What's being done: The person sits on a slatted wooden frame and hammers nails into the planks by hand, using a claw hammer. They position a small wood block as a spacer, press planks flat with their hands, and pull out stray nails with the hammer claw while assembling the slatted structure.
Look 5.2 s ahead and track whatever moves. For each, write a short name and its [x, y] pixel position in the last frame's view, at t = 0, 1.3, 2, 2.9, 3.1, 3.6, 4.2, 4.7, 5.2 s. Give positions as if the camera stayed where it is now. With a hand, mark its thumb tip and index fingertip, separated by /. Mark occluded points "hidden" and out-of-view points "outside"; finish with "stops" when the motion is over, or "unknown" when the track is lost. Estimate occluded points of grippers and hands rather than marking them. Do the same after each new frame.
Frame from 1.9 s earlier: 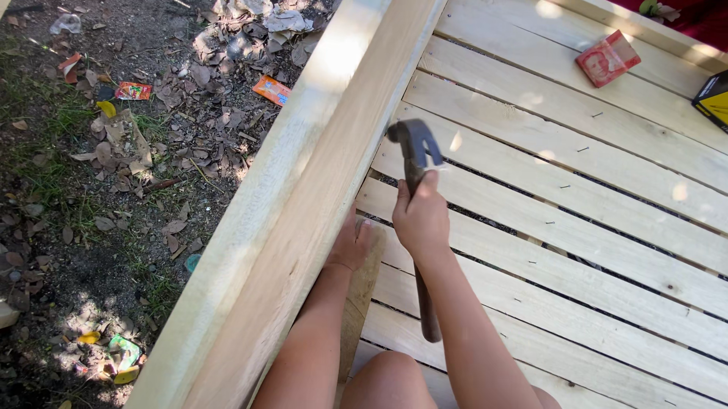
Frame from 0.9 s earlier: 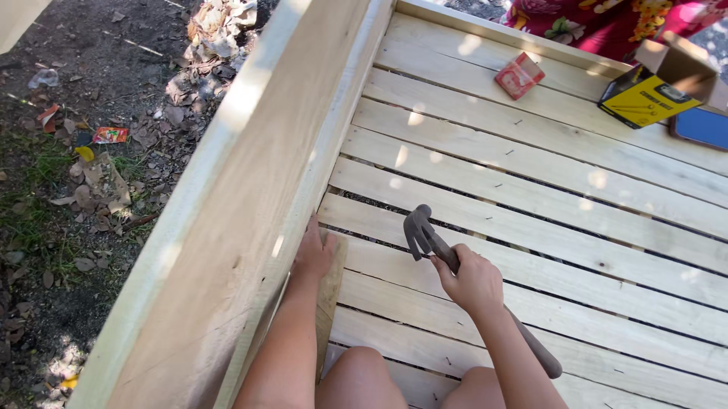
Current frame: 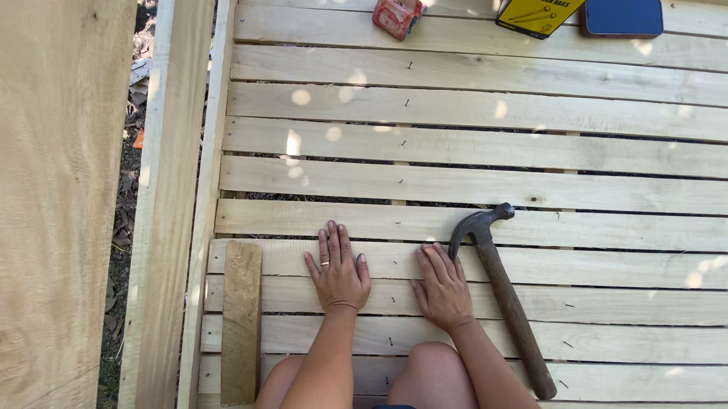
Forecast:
claw hammer with wooden handle: [504, 291] [504, 291] [504, 291] [489, 248] [449, 248] [323, 262] [335, 271] [333, 299] [339, 306]
small wood block: [241, 323] [241, 323] [241, 323] [241, 323] [241, 323] [204, 289] [165, 260] [190, 274] [192, 271]
left hand: [360, 256]/[339, 226] [372, 245]/[355, 223] [357, 237]/[331, 211] [414, 240]/[408, 212] [330, 241]/[306, 217] [242, 299]/[209, 296] [190, 260]/[183, 232] [212, 273]/[193, 271] [201, 269]/[193, 269]
right hand: [414, 282]/[420, 250] [418, 275]/[417, 237] [294, 202]/[295, 198] [470, 241]/[499, 225] [436, 227]/[448, 218] [306, 210]/[303, 220] [312, 208]/[309, 216] [301, 219]/[299, 227] [309, 251]/[310, 258]

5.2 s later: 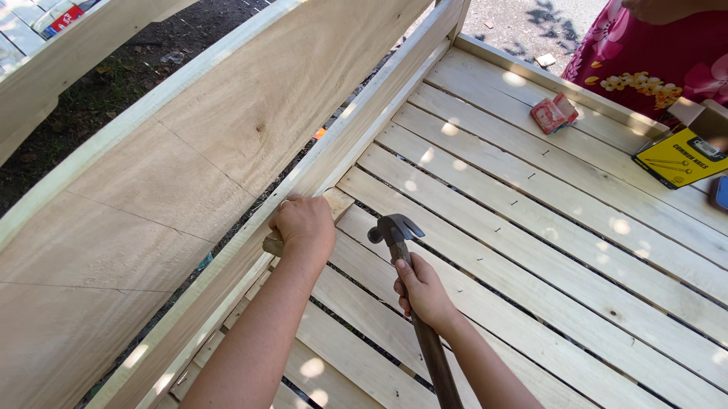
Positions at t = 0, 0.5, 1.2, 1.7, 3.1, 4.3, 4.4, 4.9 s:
claw hammer with wooden handle: [417, 304] [404, 322] [437, 279] [439, 270] [396, 223] [401, 225] [390, 230] [389, 233]
small wood block: [309, 222] [311, 235] [317, 228] [302, 242] [291, 305] stops
left hand: [312, 226]/[305, 223] [326, 255]/[303, 247] [336, 244]/[311, 233] [322, 261]/[293, 241] [366, 234]/[370, 210] [339, 251]/[336, 226] [343, 249]/[337, 225] [344, 242]/[340, 221]
right hand: [398, 260]/[391, 269] [381, 280]/[381, 292] [388, 253]/[405, 254] [393, 246]/[409, 246] [368, 203]/[384, 206] [379, 189]/[391, 198] [370, 191]/[384, 200] [367, 189]/[378, 198]

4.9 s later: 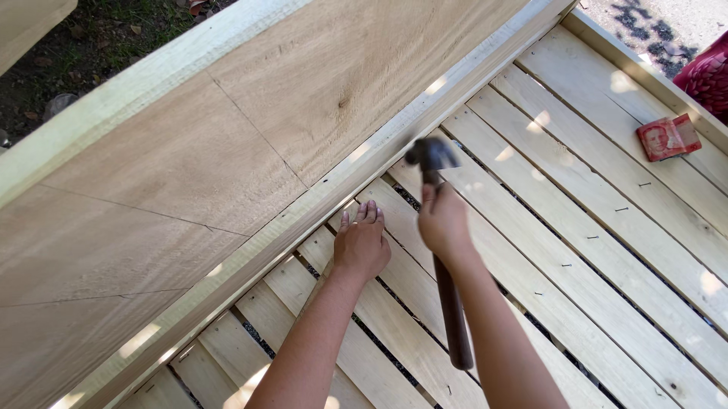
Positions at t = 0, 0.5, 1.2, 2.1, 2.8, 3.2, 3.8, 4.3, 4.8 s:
claw hammer with wooden handle: [442, 244] [439, 285] [436, 362] [418, 352] [418, 352] [418, 352] [431, 357] [464, 334] [467, 318]
small wood block: [315, 290] [315, 290] [315, 290] [315, 290] [315, 290] [315, 290] [319, 296] [336, 298] [345, 300]
left hand: [379, 235]/[377, 209] [371, 251]/[372, 217] [373, 257]/[378, 238] [378, 278]/[380, 242] [383, 277]/[375, 237] [382, 274]/[375, 236] [330, 318]/[293, 276] [341, 318]/[310, 283] [345, 314]/[335, 271]
right hand: [423, 185]/[432, 196] [412, 259]/[429, 254] [391, 331]/[398, 315] [419, 283]/[441, 248] [407, 270]/[421, 232] [406, 287]/[423, 252] [385, 332]/[406, 316] [444, 270]/[444, 286] [441, 281]/[452, 270]

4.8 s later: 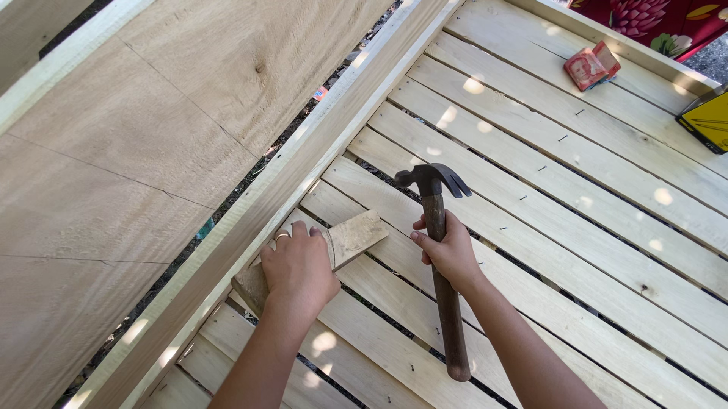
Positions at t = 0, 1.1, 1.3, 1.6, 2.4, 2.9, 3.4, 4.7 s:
claw hammer with wooden handle: [441, 264] [426, 260] [411, 249] [408, 256] [421, 292] [447, 295] [484, 290] [486, 294]
small wood block: [315, 257] [316, 198] [323, 183] [323, 198] [309, 246] [326, 259] [325, 247] [350, 243]
left hand: [325, 279]/[311, 243] [361, 216]/[347, 198] [376, 213]/[354, 193] [391, 222]/[387, 210] [350, 247]/[322, 232] [364, 247]/[339, 228] [362, 239]/[337, 218] [384, 233]/[355, 215]
right hand: [412, 236]/[421, 225] [391, 231]/[406, 216] [368, 228]/[395, 201] [374, 214]/[392, 204] [387, 262]/[404, 253] [410, 244]/[424, 250] [412, 280]/[438, 272] [422, 281]/[448, 275]

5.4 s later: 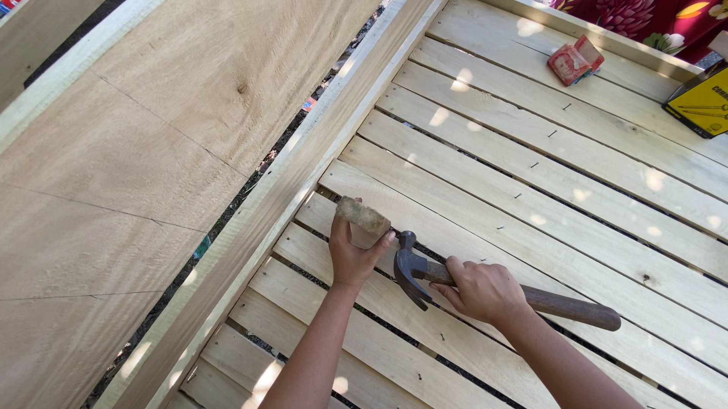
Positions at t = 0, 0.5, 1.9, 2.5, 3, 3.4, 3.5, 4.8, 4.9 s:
claw hammer with wooden handle: [500, 290] [480, 265] [465, 218] [461, 251] [456, 255] [458, 258] [462, 258] [413, 203] [411, 208]
small wood block: [363, 222] [359, 233] [338, 252] [314, 261] [327, 262] [330, 262] [330, 265] [369, 248] [371, 250]
left hand: [394, 235]/[358, 205] [391, 236]/[365, 211] [382, 246]/[356, 223] [370, 255]/[343, 233] [361, 262]/[337, 240] [368, 262]/[342, 239] [374, 261]/[348, 238] [396, 232]/[366, 213] [393, 230]/[368, 213]
right hand: [435, 285]/[460, 277] [434, 236]/[450, 243] [431, 196]/[444, 201] [444, 241]/[447, 223] [444, 248]/[443, 232] [446, 249]/[445, 231] [447, 249]/[446, 232] [367, 196]/[387, 194] [371, 195]/[388, 191]

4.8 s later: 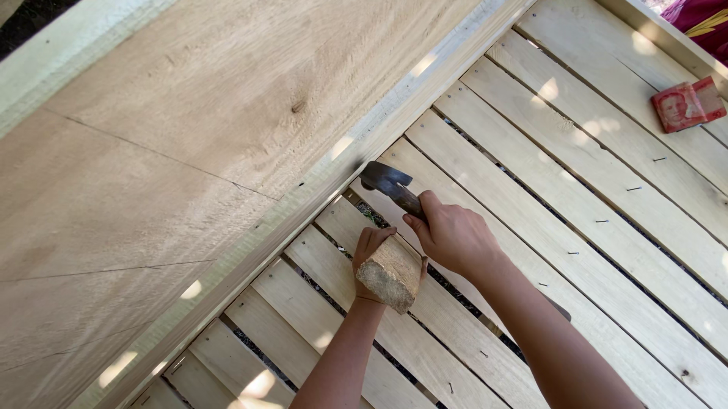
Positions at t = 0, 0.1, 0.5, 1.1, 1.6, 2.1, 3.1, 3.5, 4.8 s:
claw hammer with wooden handle: [457, 239] [454, 244] [457, 239] [455, 243] [441, 238] [427, 229] [476, 230] [438, 207] [589, 300]
small wood block: [391, 270] [394, 273] [400, 266] [323, 297] [325, 300] [308, 311] [330, 290] [329, 300] [397, 277]
left hand: [426, 258]/[397, 231] [422, 255]/[399, 232] [426, 254]/[399, 227] [389, 278]/[353, 248] [377, 285]/[346, 257] [365, 298]/[333, 273] [390, 267]/[352, 237] [389, 278]/[352, 249] [418, 301]/[413, 258]
right hand: [405, 217]/[428, 218] [411, 218]/[430, 215] [420, 213]/[440, 216] [418, 221]/[439, 226] [404, 215]/[426, 218] [395, 212]/[414, 211] [452, 199]/[468, 208] [415, 185]/[433, 188] [559, 293]/[590, 269]

